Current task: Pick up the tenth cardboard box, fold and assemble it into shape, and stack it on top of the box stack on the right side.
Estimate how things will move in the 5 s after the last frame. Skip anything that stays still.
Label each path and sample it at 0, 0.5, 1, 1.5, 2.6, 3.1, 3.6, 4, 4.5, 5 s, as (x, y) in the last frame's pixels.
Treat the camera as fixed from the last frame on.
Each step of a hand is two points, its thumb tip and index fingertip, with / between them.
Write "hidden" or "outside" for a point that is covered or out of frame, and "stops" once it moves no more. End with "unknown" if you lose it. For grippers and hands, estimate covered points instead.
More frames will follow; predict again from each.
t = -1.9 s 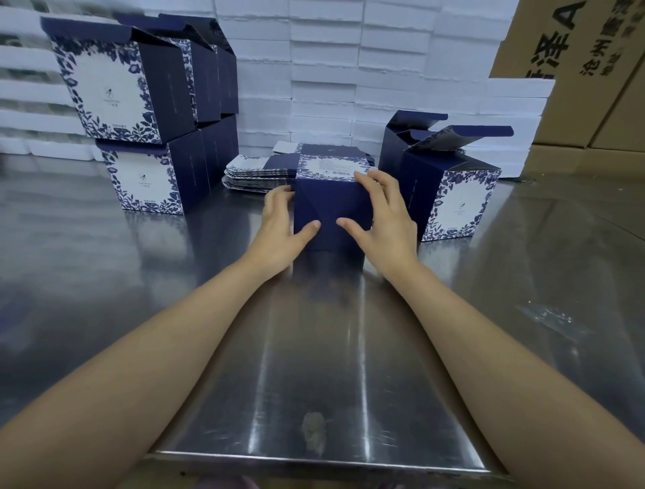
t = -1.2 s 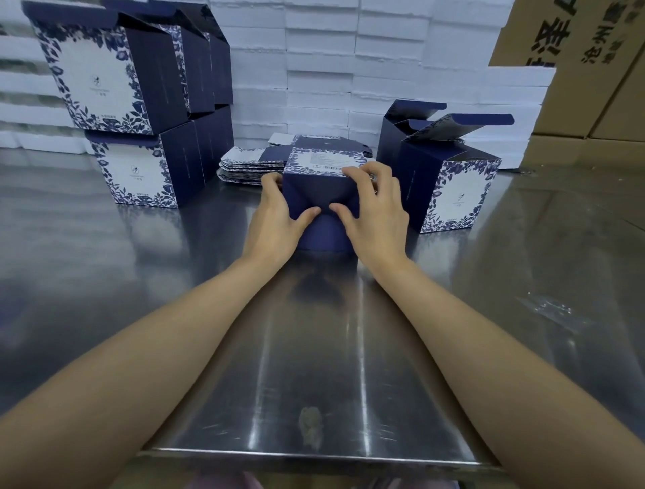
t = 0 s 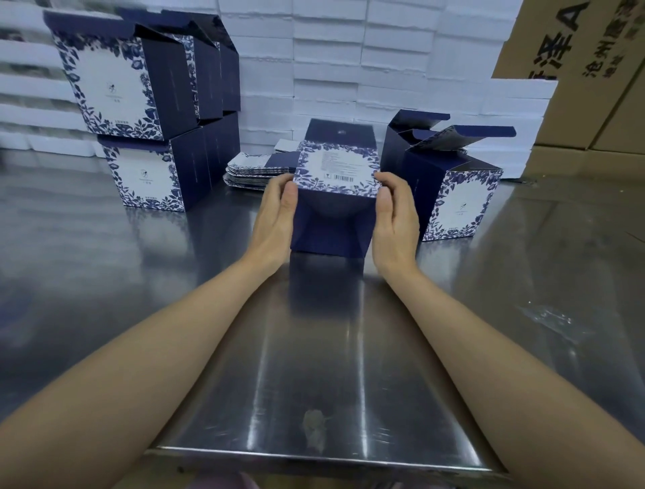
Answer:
navy floral cardboard box: (336, 198) (331, 196) (340, 196) (339, 191) (317, 198) (296, 196) (325, 192) (320, 202) (327, 208) (321, 217)
left hand: (292, 181)/(299, 175) (286, 215)/(286, 180) (301, 217)/(299, 206) (299, 223)/(299, 197) (258, 194)/(257, 188) (229, 184)/(234, 181) (291, 192)/(281, 175) (299, 175)/(274, 140) (295, 167)/(295, 186) (276, 121)/(297, 185)
right hand: (384, 188)/(375, 177) (377, 205)/(389, 176) (368, 208)/(378, 207) (358, 225)/(372, 216) (358, 207)/(349, 193) (359, 210)/(367, 172) (371, 194)/(400, 174) (364, 190)/(376, 156) (355, 184)/(355, 193) (363, 135)/(366, 187)

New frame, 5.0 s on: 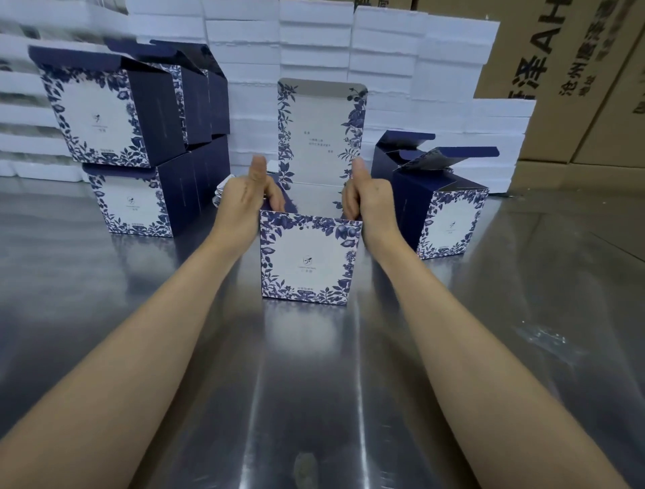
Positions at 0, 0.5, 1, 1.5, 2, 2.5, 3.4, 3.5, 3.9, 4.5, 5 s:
navy floral cardboard box: (310, 242) (314, 240) (310, 239) (315, 239) (314, 235) (316, 235) (319, 229) stops
left hand: (262, 151)/(285, 211) (272, 166)/(276, 209) (272, 209)/(271, 198) (282, 185)/(274, 190) (264, 134)/(254, 170) (318, 194)/(291, 202) unknown
right hand: (350, 160)/(355, 211) (343, 170)/(357, 199) (348, 197)/(356, 203) (354, 198)/(370, 196) (369, 156)/(376, 183) (316, 176)/(353, 158) unknown

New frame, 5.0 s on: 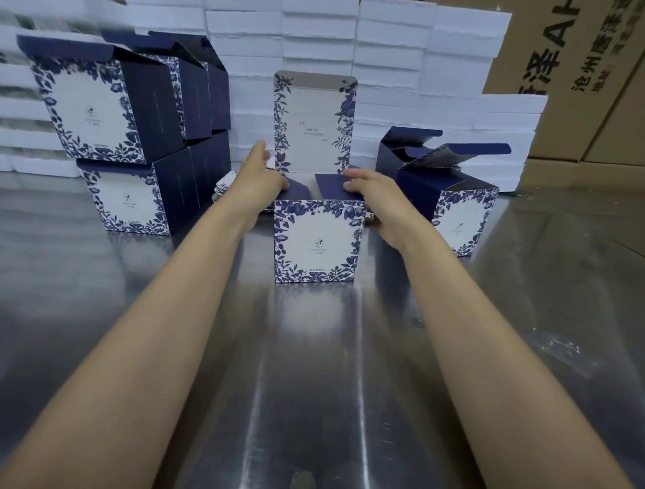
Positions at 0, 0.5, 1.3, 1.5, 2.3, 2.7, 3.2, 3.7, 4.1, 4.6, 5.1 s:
navy floral cardboard box: (319, 228) (320, 226) (319, 225) (319, 223) (325, 224) (327, 228) (326, 230) (312, 215) (313, 220) stops
left hand: (280, 183)/(265, 141) (280, 173)/(306, 184) (310, 152)/(316, 142) (309, 154)/(312, 150) (301, 157)/(303, 146) (301, 143)/(301, 148) (307, 158)/(298, 172) (307, 185)/(274, 144) (314, 206)/(306, 199) (311, 199)/(313, 190) (306, 197)/(308, 188)
right hand: (345, 186)/(338, 173) (355, 183)/(336, 178) (334, 156)/(330, 157) (332, 155)/(329, 159) (346, 161)/(351, 158) (357, 150)/(362, 159) (354, 155)/(357, 168) (329, 183)/(340, 161) (324, 209)/(327, 201) (329, 199)/(328, 191) (337, 201)/(340, 195)

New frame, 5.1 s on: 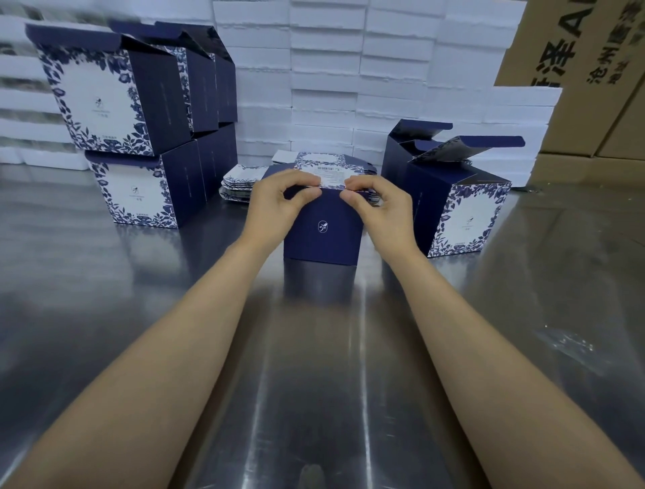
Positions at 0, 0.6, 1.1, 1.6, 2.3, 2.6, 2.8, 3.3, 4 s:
navy floral cardboard box: (324, 215) (326, 206) (320, 204) (319, 218) (322, 214) (332, 172) (400, 82) (473, 129) (475, 114)
left hand: (314, 190)/(317, 181) (314, 224)/(302, 201) (298, 171)/(309, 151) (304, 150)/(314, 172) (305, 193)/(288, 164) (317, 154)/(285, 118) (377, 70)/(331, 30) (437, 160)/(427, 116) (373, 239)/(385, 215)
right hand: (345, 194)/(349, 188) (346, 217)/(365, 180) (350, 169)/(338, 164) (318, 192)/(321, 179) (340, 201)/(350, 178) (367, 147)/(364, 126) (447, 56)/(450, 30) (521, 119)/(522, 82) (501, 124)/(514, 70)

